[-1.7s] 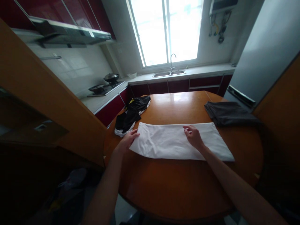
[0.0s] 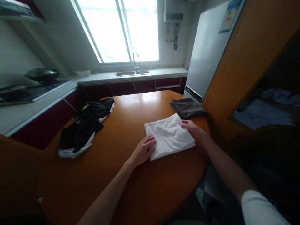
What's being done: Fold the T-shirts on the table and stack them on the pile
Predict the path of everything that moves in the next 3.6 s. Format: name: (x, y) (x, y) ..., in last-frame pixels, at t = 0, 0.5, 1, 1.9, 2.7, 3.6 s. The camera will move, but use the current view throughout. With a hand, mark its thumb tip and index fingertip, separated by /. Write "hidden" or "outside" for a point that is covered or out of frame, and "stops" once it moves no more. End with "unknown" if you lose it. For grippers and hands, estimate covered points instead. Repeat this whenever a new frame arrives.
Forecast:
left hand: (155, 148)/(158, 143) (155, 148)/(159, 143) (156, 149)/(159, 144) (158, 128)/(158, 122) (169, 145)/(170, 136) (154, 136)/(154, 129)

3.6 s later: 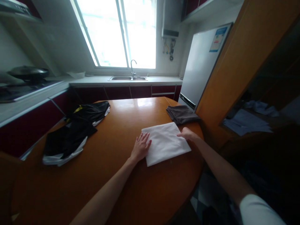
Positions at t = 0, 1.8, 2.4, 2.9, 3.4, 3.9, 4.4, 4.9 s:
white T-shirt: (165, 142) (193, 104) (183, 112) (181, 114) (181, 116) (182, 116) stops
left hand: (151, 141)/(150, 134) (180, 110)/(176, 106) (174, 114)/(171, 108) (174, 114)/(171, 108) (177, 108)/(178, 105) (178, 110)/(176, 106) (176, 119)/(175, 113) (140, 135)/(138, 129)

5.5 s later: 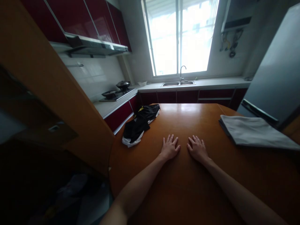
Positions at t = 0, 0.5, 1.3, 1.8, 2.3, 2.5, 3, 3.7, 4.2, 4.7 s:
black Nike T-shirt: (140, 123) (140, 123) (140, 123) (144, 119) (162, 125) (164, 126) (181, 128) (182, 132) (185, 139) (180, 140)
right hand: (188, 144)/(189, 138) (189, 144)/(190, 138) (189, 144)/(190, 139) (189, 145)/(190, 139) (187, 143)/(186, 136) (183, 146)/(183, 141) (203, 138)/(202, 136) (186, 148)/(184, 142) (182, 156)/(186, 163) (193, 152)/(194, 147)

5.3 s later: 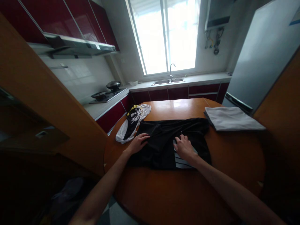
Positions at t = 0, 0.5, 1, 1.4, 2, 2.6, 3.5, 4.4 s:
black Nike T-shirt: (168, 144) (165, 149) (171, 149) (175, 147) (173, 146) (170, 148) (172, 149) (173, 162)
left hand: (148, 142)/(151, 138) (148, 158)/(150, 149) (153, 148)/(156, 139) (160, 154)/(157, 145) (142, 139)/(143, 136) (138, 174)/(141, 168) (147, 185)/(152, 180) (139, 169)/(141, 158)
right hand: (175, 145)/(176, 140) (182, 154)/(175, 146) (188, 150)/(191, 141) (191, 135)/(188, 129) (189, 164)/(188, 162) (211, 175)/(208, 173) (200, 183)/(194, 172) (224, 173)/(225, 162)

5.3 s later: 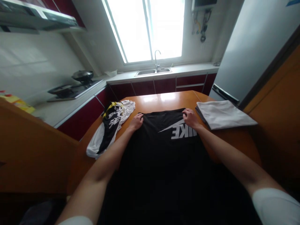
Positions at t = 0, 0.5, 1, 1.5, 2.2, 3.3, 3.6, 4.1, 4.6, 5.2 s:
black Nike T-shirt: (166, 159) (165, 157) (164, 156) (166, 156) (164, 150) (165, 150) (165, 138) (167, 140) (164, 139) (164, 139)
left hand: (143, 118)/(144, 115) (139, 113)/(136, 112) (134, 110)/(134, 108) (146, 116)/(142, 113) (159, 132)/(161, 124) (148, 162)/(148, 149) (151, 148)/(150, 137) (154, 162)/(154, 149) (156, 149)/(159, 145) (153, 149)/(157, 145)
right hand: (184, 114)/(183, 110) (179, 114)/(181, 110) (179, 115)/(181, 110) (179, 115)/(182, 110) (172, 132)/(170, 126) (185, 159)/(186, 146) (183, 144)/(184, 135) (183, 153)/(183, 142) (171, 147)/(168, 139) (175, 145)/(170, 138)

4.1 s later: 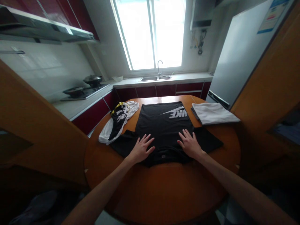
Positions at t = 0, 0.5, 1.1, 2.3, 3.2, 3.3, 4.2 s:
left hand: (154, 147)/(155, 137) (156, 137)/(159, 134) (154, 136)/(157, 134) (154, 136)/(158, 134) (160, 140)/(160, 133) (158, 139)/(159, 133) (156, 138)/(158, 133)
right hand: (178, 140)/(178, 133) (168, 136)/(166, 131) (172, 133)/(168, 128) stops

